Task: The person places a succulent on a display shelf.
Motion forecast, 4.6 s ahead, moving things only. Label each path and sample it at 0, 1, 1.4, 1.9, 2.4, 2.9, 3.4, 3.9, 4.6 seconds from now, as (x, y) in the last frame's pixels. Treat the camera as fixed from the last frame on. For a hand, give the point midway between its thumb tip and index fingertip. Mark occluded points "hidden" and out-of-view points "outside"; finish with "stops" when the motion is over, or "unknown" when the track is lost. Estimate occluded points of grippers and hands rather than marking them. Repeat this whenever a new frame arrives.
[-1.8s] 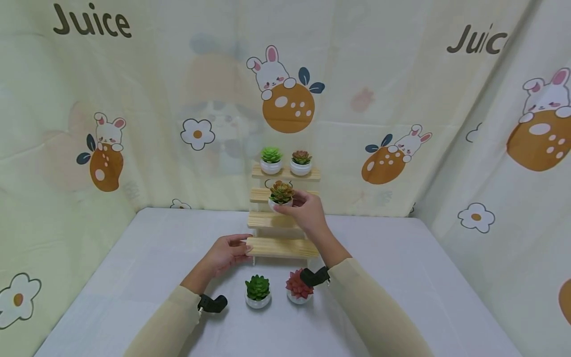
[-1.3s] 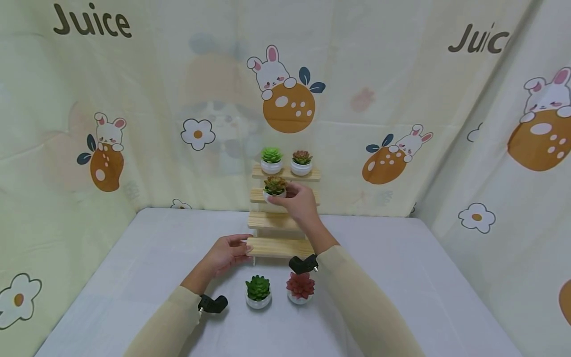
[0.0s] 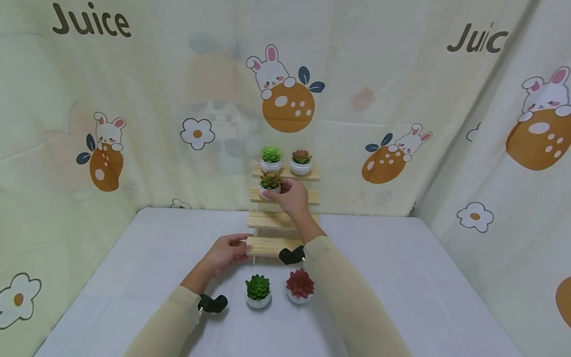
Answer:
right hand: (278, 188) (295, 203) (306, 215) (319, 247) (324, 278) (313, 286) (307, 284) stops

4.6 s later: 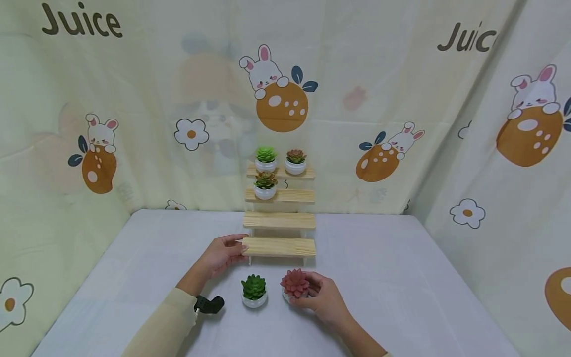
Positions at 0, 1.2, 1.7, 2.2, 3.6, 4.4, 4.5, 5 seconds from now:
red succulent in white pot: (295, 286) (292, 267) (294, 255) (303, 237) (300, 200) (296, 186) stops
right hand: (301, 282) (301, 264) (303, 253) (309, 238) (307, 199) (303, 186) stops

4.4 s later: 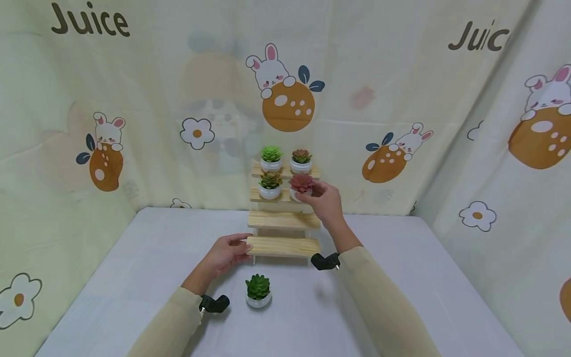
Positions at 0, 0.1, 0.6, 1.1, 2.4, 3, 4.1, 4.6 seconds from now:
right hand: (308, 187) (308, 186) (307, 186) (310, 189) (288, 265) (269, 286) stops

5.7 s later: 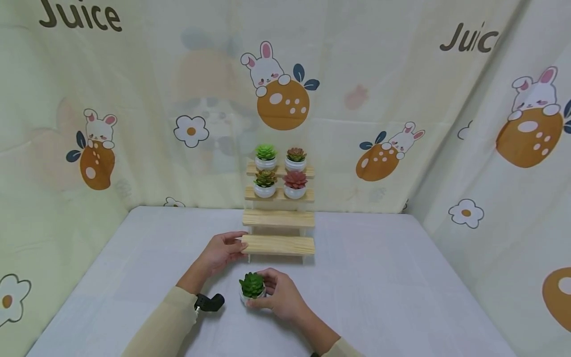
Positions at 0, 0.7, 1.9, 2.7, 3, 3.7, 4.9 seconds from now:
dark green succulent in white pot: (252, 289) (254, 283) (259, 263) (263, 240) (263, 233) (263, 218) (263, 210)
right hand: (260, 285) (261, 280) (266, 258) (271, 237) (271, 229) (270, 216) (272, 209)

